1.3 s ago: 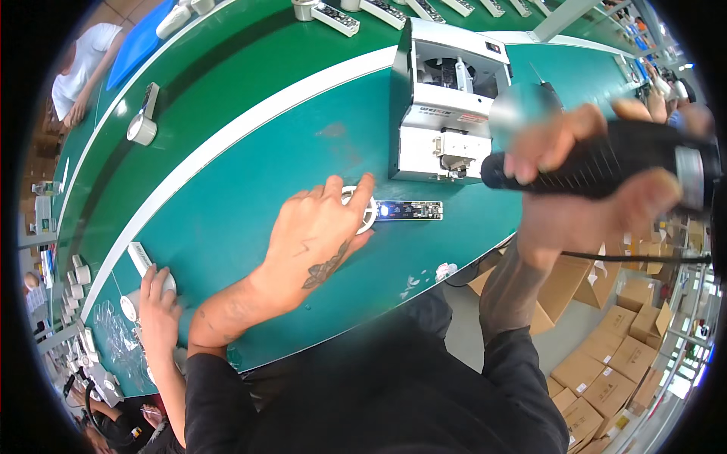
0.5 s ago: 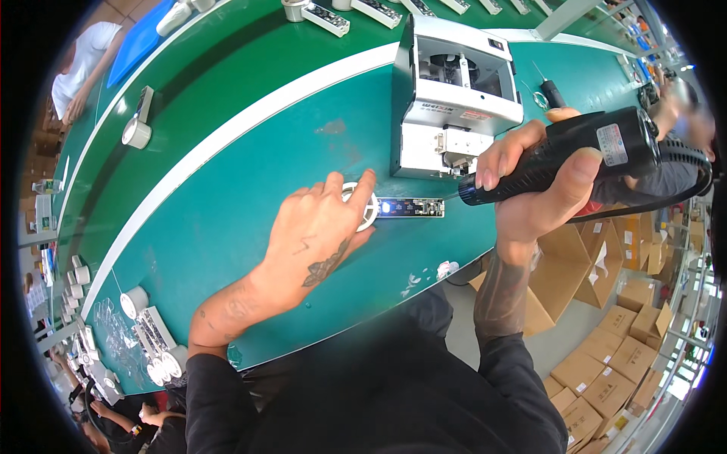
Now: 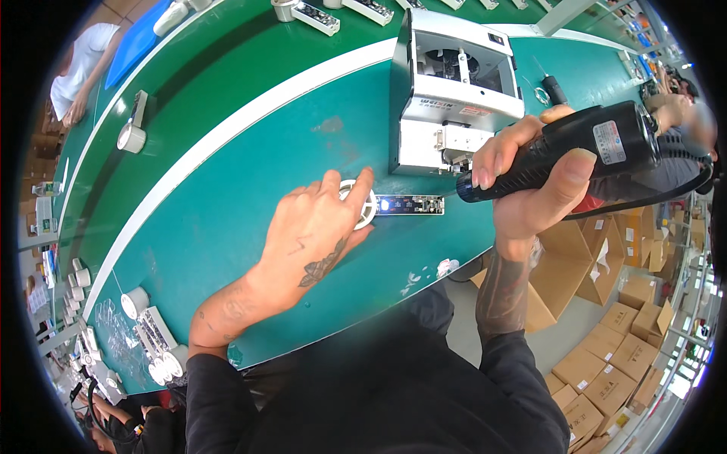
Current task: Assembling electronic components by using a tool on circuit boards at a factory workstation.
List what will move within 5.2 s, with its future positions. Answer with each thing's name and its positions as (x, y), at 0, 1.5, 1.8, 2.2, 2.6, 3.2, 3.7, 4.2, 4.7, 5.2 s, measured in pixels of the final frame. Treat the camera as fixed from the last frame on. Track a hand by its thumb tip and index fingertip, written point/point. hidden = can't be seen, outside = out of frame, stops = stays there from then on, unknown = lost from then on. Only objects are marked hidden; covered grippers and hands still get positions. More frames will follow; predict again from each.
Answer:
black electric screwdriver: (559, 153) (506, 102) (516, 115) (513, 117) (493, 114) (574, 139) (536, 117) (496, 134) (488, 150) (534, 176)
white handheld fan with exposed circuit board: (386, 205) hidden (404, 200) (401, 195) (393, 197) (403, 201) (403, 198) (399, 200) (395, 204) (359, 210)
right hand: (588, 160)/(536, 110) (535, 105)/(463, 64) (573, 122)/(487, 68) (577, 125)/(490, 68) (504, 115)/(443, 83) (667, 204)/(590, 59) (601, 146)/(496, 62) (536, 160)/(450, 95) (495, 183)/(436, 112) (597, 203)/(520, 135)

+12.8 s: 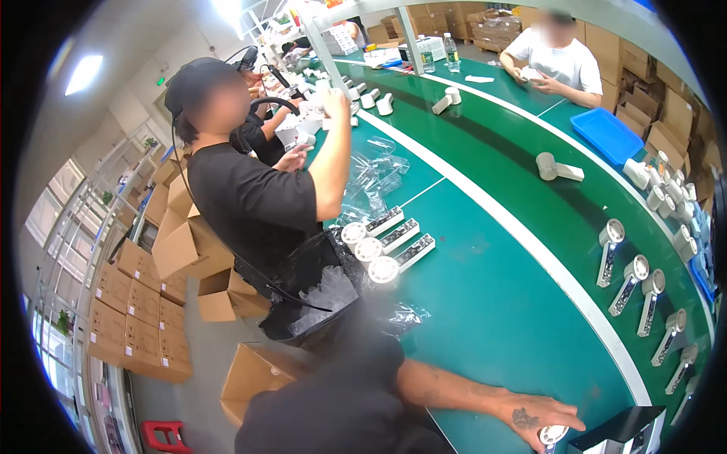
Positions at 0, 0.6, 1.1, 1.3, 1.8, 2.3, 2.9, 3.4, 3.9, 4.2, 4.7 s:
white handheld fan with exposed circuit board: (551, 439) (540, 425) (539, 416) (539, 415) (543, 417) (545, 415) (545, 417) stops
left hand: outside/(584, 427) (531, 436)/(571, 409) (526, 417)/(569, 393) (526, 416)/(569, 392) (529, 417)/(574, 393) (532, 418)/(575, 392) (532, 419)/(576, 394) (533, 421)/(576, 397) stops

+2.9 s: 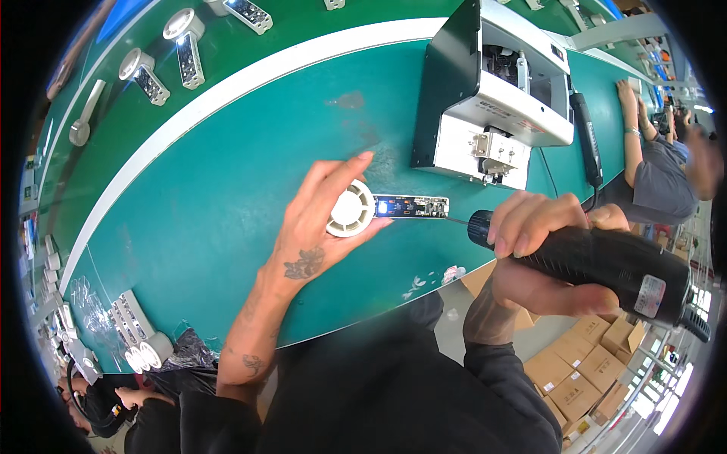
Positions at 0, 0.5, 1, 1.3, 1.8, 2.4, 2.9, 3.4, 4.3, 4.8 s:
black electric screwdriver: (585, 261) (639, 145) (603, 178) (590, 166) (594, 184) (606, 169) (554, 134) (553, 133) (604, 151) (562, 163)
white handheld fan with exposed circuit board: (385, 208) (396, 209) (396, 202) (399, 197) (403, 200) (417, 205) stops
left hand: (381, 222)/(371, 153) (385, 219)/(378, 153) (386, 217)/(380, 150) (389, 215)/(383, 148) (390, 214)/(388, 150) (405, 220)/(406, 156) (408, 215)/(407, 152) (410, 212)/(410, 150) (406, 219)/(406, 154) (410, 217)/(413, 151)
right hand: (609, 337)/(601, 209) (693, 186)/(632, 88) (657, 204)/(592, 110) (633, 183)/(577, 106) (635, 226)/(587, 133) (663, 180)/(592, 94) (622, 162)/(529, 65) (602, 163)/(498, 70) (657, 172)/(583, 93) (602, 201)/(534, 99)

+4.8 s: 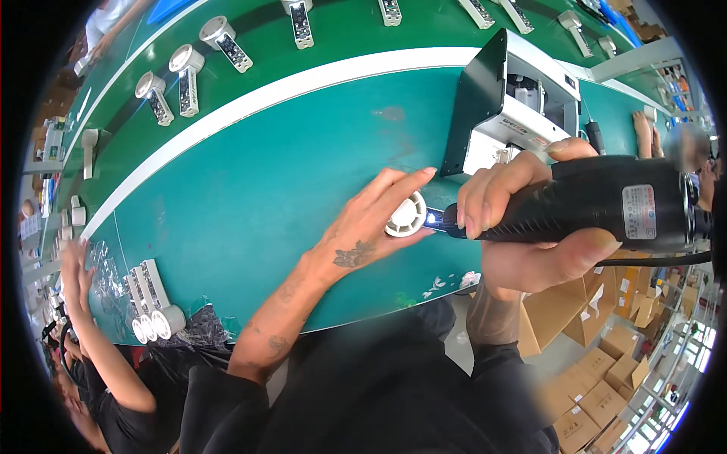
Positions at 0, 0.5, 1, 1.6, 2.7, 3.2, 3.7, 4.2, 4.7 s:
black electric screwdriver: (574, 207) (569, 223) (558, 282) (541, 254) (539, 240) (543, 235) (536, 235) (545, 236) (537, 235)
white handheld fan with exposed circuit board: (431, 218) (421, 216) (394, 234) (103, 177) (106, 141) stops
white handheld fan with exposed circuit board: (154, 98) (154, 98) (154, 98) (154, 98) (143, 120) (163, 188) stops
white handheld fan with exposed circuit board: (187, 79) (187, 79) (187, 79) (187, 79) (154, 107) (168, 144) (184, 179) stops
white handheld fan with exposed circuit board: (226, 44) (226, 44) (226, 44) (226, 44) (226, 44) (226, 44) (214, 35) (222, 99) (224, 153)
white handheld fan with exposed circuit board: (299, 19) (299, 19) (299, 19) (299, 19) (299, 19) (299, 19) (247, 24) (255, 85) (262, 148)
left hand: (423, 231)/(433, 168) (423, 232)/(432, 171) (364, 252)/(392, 211) (124, 168)/(107, 176) (175, 129)/(165, 136) (193, 114)/(160, 104) (239, 47)/(226, 58) (256, 123)/(234, 127) (327, 44)/(295, 22)
right hand: (604, 256)/(556, 131) (578, 287)/(548, 154) (580, 351)/(563, 214) (584, 249)/(555, 224) (574, 236)/(536, 221) (578, 226)/(545, 207) (565, 222)/(542, 204) (575, 222)/(547, 206) (564, 220)/(540, 206)

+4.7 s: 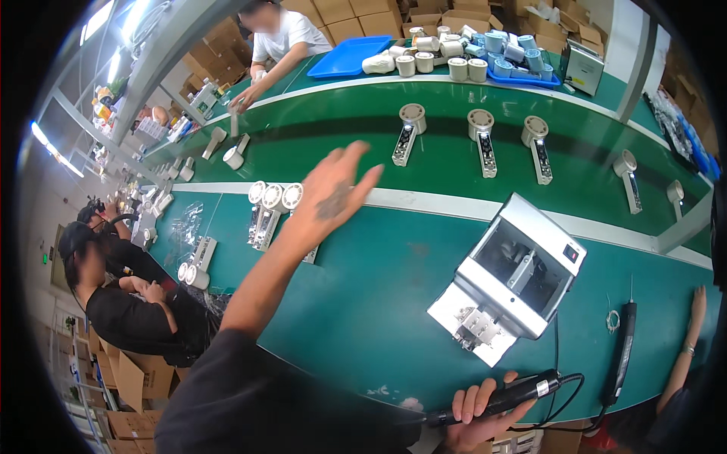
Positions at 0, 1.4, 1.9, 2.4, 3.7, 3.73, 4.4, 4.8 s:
black electric screwdriver: (495, 400) (494, 398) (495, 398) (503, 415) (485, 388) (486, 390) (465, 399) (467, 418)
white handheld fan with exposed circuit board: (408, 133) (345, 211) (347, 223) stops
white handheld fan with exposed circuit board: (483, 141) (371, 219) stops
white handheld fan with exposed circuit board: (537, 148) (537, 148) (537, 148) (411, 106) (393, 326) stops
left hand: (379, 176)/(367, 150) (374, 250)/(358, 226) (475, 121)/(509, 105) (400, 116)/(406, 78) (382, 329)/(390, 289) stops
right hand: (535, 397)/(511, 374) (533, 396)/(508, 374) (532, 396)/(515, 364) (539, 430)/(532, 385) (495, 397)/(529, 340) (497, 398)/(530, 340) (466, 405)/(502, 357) outside/(513, 380)

